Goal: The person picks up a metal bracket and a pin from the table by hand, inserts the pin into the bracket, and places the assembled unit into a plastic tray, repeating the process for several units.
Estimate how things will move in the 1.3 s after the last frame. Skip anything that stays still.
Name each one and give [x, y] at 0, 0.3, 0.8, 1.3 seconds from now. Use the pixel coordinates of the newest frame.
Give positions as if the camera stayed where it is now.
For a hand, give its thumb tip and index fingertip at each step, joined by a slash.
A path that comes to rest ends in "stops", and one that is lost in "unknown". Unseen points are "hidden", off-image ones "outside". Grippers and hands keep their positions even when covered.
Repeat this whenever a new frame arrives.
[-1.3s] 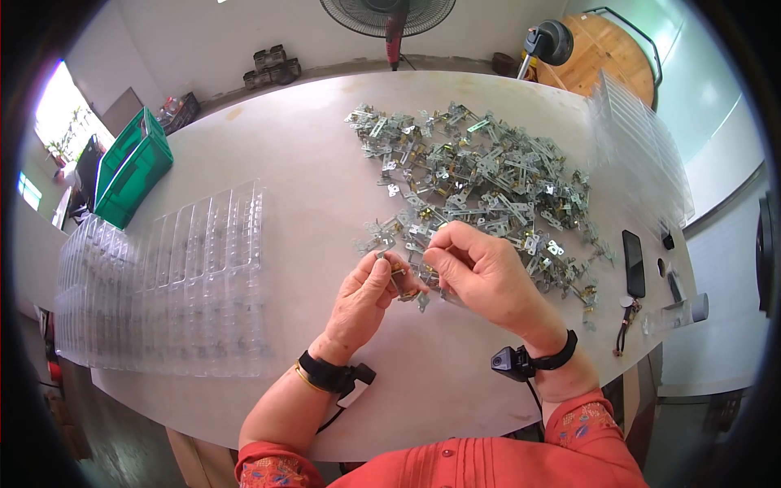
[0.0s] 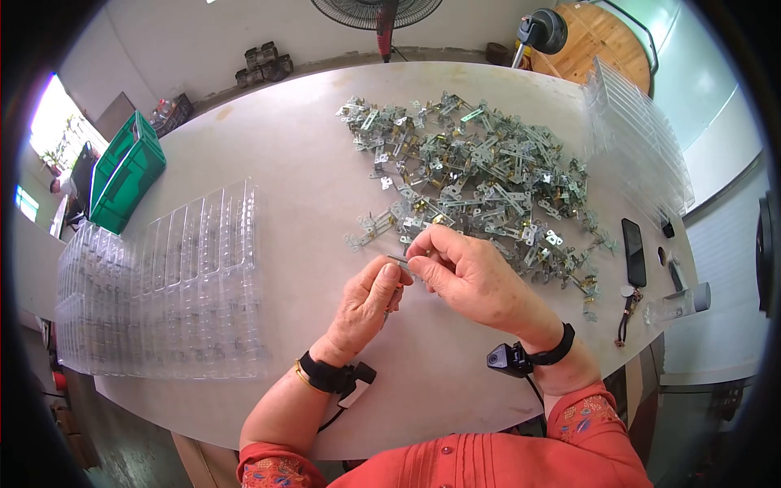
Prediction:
metal bracket with brass part: [398, 271] [401, 267] [373, 289] [376, 290]
left hand: [390, 264]/[407, 283] [403, 273]/[414, 288] [361, 247]/[386, 268] [365, 250]/[389, 272]
right hand: [416, 264]/[419, 261] [420, 263]/[425, 262] [428, 250]/[433, 254] [425, 251]/[432, 256]

